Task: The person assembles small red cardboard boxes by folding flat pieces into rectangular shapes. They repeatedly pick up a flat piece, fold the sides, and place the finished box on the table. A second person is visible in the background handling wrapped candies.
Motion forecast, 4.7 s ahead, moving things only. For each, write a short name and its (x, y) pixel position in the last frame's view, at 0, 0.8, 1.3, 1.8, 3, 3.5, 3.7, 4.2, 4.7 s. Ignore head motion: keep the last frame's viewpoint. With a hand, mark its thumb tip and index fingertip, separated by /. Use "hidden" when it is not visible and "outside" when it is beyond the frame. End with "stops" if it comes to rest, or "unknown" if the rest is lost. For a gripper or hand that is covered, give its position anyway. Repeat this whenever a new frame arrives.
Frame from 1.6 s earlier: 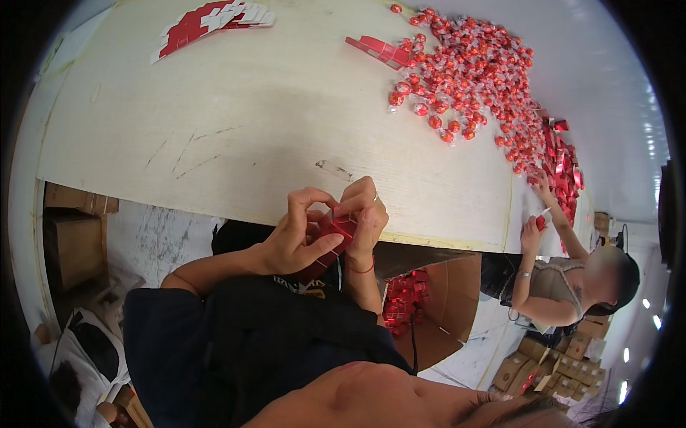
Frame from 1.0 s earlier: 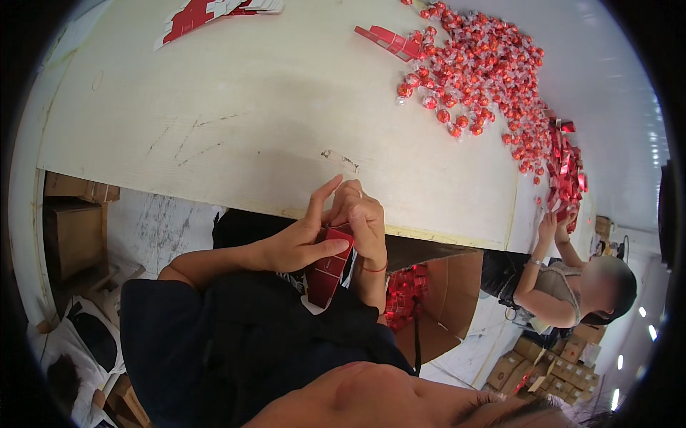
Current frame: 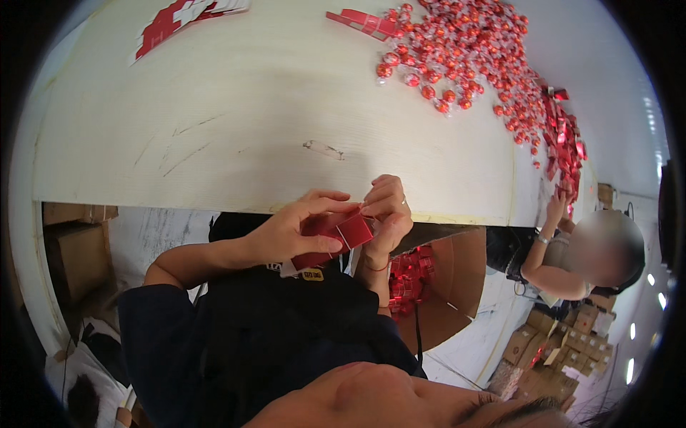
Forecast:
red cardboard box: (330, 238) (335, 224) (331, 224) (314, 205) (372, 30) stops
red cardboard box: hidden hidden hidden hidden (330, 84) (395, 99) (382, 93) (349, 99) (341, 110)
left hand: (336, 247)/(352, 206) (336, 244)/(340, 198) (331, 244)/(340, 201) (313, 223)/(315, 186) (286, 98)/(309, 87) unknown
right hand: (395, 214)/(365, 213) (397, 193)/(369, 216) (356, 192)/(338, 181) (349, 192)/(325, 169) (277, 120)/(330, 50) (432, 118)/(378, 68) (425, 114)/(359, 59) (350, 138)/(338, 73) (326, 120)/(334, 79)

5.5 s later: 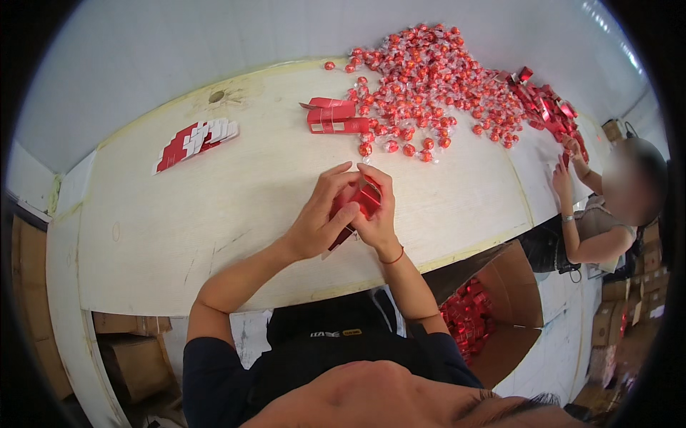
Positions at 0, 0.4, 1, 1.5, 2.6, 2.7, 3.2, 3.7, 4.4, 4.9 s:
red cardboard box: (356, 205) (360, 209) (358, 213) (353, 217) (353, 208) (340, 191) (331, 196) (329, 203) (337, 213) (341, 220)
left hand: (356, 205)/(351, 174) (368, 228)/(360, 187) (362, 235)/(357, 194) (353, 239)/(357, 198) (356, 228)/(356, 185) (345, 214)/(340, 170) (334, 219)/(338, 177) (335, 224)/(341, 178) (342, 231)/(341, 195) (344, 236)/(344, 207)
right hand: (341, 207)/(362, 164) (401, 194)/(375, 188) (382, 203)/(375, 178) (384, 193)/(363, 164) (421, 180)/(399, 176) (383, 186)/(383, 169) (357, 208)/(359, 191) (356, 212)/(364, 206) (362, 210)/(342, 171) (383, 207)/(330, 183)

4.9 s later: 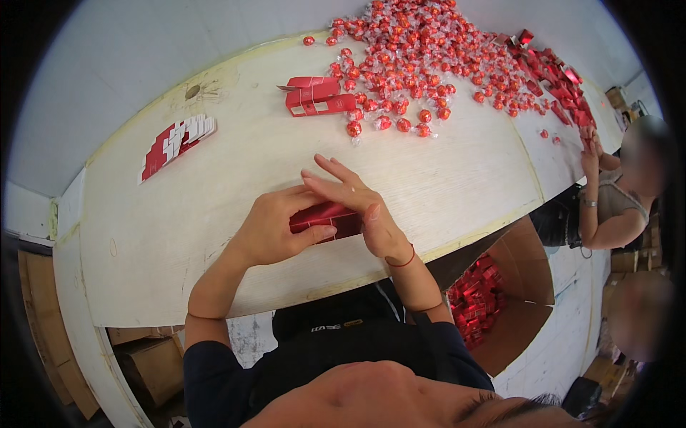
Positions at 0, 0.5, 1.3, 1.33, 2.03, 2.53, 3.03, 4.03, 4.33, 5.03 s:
red cardboard box: (318, 105) (318, 105) (318, 105) (318, 105) (318, 105) (318, 105) (318, 105) (318, 105) (304, 98) (237, 82)
red cardboard box: (312, 85) (312, 85) (312, 85) (312, 85) (312, 85) (312, 85) (312, 85) (312, 85) (288, 77) (192, 82)
red cardboard box: (326, 220) (342, 221) (338, 229) (336, 228) (340, 247) (344, 232) (330, 202) (313, 146) (239, 138) (239, 138)
left hand: (332, 236)/(331, 202) (346, 241)/(348, 197) (339, 249)/(344, 213) (339, 249)/(343, 213) (346, 261)/(356, 224) (350, 251)/(351, 212) (339, 223)/(341, 192) (324, 142)/(328, 123) (308, 107)/(317, 72) (199, 176)/(195, 168)
right hand: (369, 207)/(309, 180) (416, 195)/(354, 186) (385, 180)/(316, 180) (381, 183)/(313, 180) (381, 192)/(310, 170) (391, 200)/(319, 162) (376, 172)/(348, 144) (329, 173)/(348, 141) (346, 159)/(354, 136) (295, 216)/(308, 156)

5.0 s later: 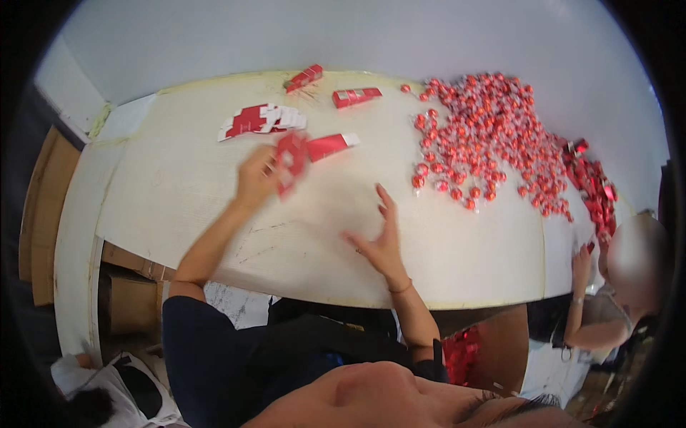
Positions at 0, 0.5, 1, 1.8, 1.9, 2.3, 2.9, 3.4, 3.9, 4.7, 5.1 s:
red cardboard box: (289, 163) (353, 274) (359, 275) (365, 283) (366, 285) (355, 292) (357, 298) (349, 301) (354, 195) (366, 130) (366, 130)
red cardboard box: hidden hidden hidden hidden hidden hidden hidden hidden hidden (362, 243) (369, 287)
left hand: (278, 162)/(277, 154) (354, 276)/(358, 260) (355, 282)/(354, 268) (359, 294)/(352, 249) (363, 311)/(355, 251) (351, 309)/(359, 267) (349, 315)/(361, 276) (349, 314)/(357, 280) (340, 211)/(335, 155) (342, 262)/(344, 250) (350, 289)/(365, 275)
right hand: (348, 231)/(378, 189) (337, 289)/(334, 249) (343, 298)/(352, 263) (346, 288)/(366, 260) (359, 287)/(373, 263) (375, 291)/(377, 269) (386, 296)/(374, 273) (368, 297)/(356, 268) (379, 277)/(391, 243) (334, 262)/(372, 214) (343, 313)/(346, 246)

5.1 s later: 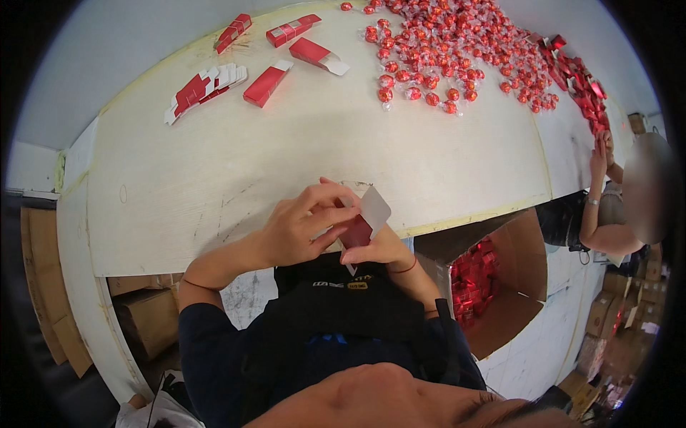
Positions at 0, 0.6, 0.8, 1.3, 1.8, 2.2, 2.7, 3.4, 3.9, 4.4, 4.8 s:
red cardboard box: (359, 227) (344, 210) (342, 223) (347, 216) (354, 230) (355, 243) (355, 241) (346, 141) (335, 99) stops
red cardboard box: hidden hidden hidden hidden hidden hidden hidden hidden (193, 106) (359, 188) (349, 217)
left hand: (341, 233)/(352, 214) (332, 227)/(331, 201) (329, 229)/(333, 205) (332, 222)/(336, 210) (356, 251)/(344, 203) (362, 261)/(348, 209) (363, 259)/(342, 209) (258, 104)/(249, 76) (177, 119)/(174, 109) (339, 216)/(348, 179) (341, 244)/(338, 213)
right hand: (338, 264)/(323, 186) (334, 248)/(337, 207) (332, 253)/(337, 217) (334, 231)/(347, 194) (356, 237)/(360, 204) (408, 247)/(369, 227) (377, 218)/(365, 216) (358, 166)/(381, 131) (353, 164)/(375, 129) (344, 213)/(330, 147) (338, 259)/(318, 196)

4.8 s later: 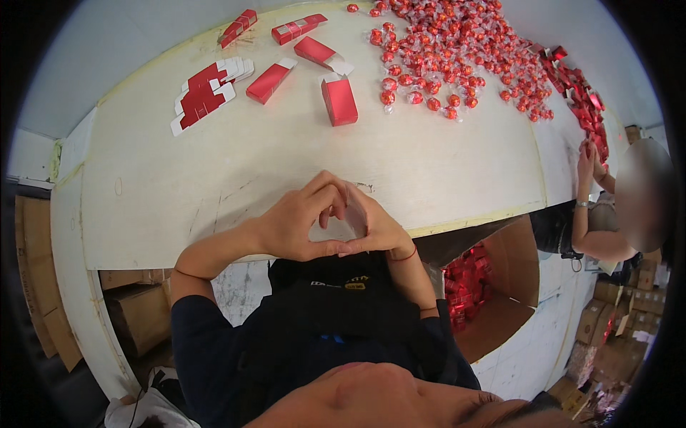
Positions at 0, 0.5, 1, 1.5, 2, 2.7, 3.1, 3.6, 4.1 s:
red cardboard box: (349, 217) (347, 211) (348, 214) (361, 231) (363, 240) (353, 245) stops
left hand: (341, 244)/(338, 212) (343, 224)/(337, 209) (336, 214)/(341, 193) (367, 266)/(352, 202) (363, 274)/(358, 220) (352, 273)/(353, 226) (355, 275)/(357, 228) (359, 273)/(349, 220) (358, 274)/(350, 225)
right hand: (338, 259)/(318, 195) (329, 235)/(337, 192) (330, 234)/(342, 189) (382, 238)/(371, 198) (390, 248)/(387, 215) (379, 220)/(351, 212) (408, 216)/(361, 211) (428, 224)/(392, 226) (411, 207)/(389, 229)

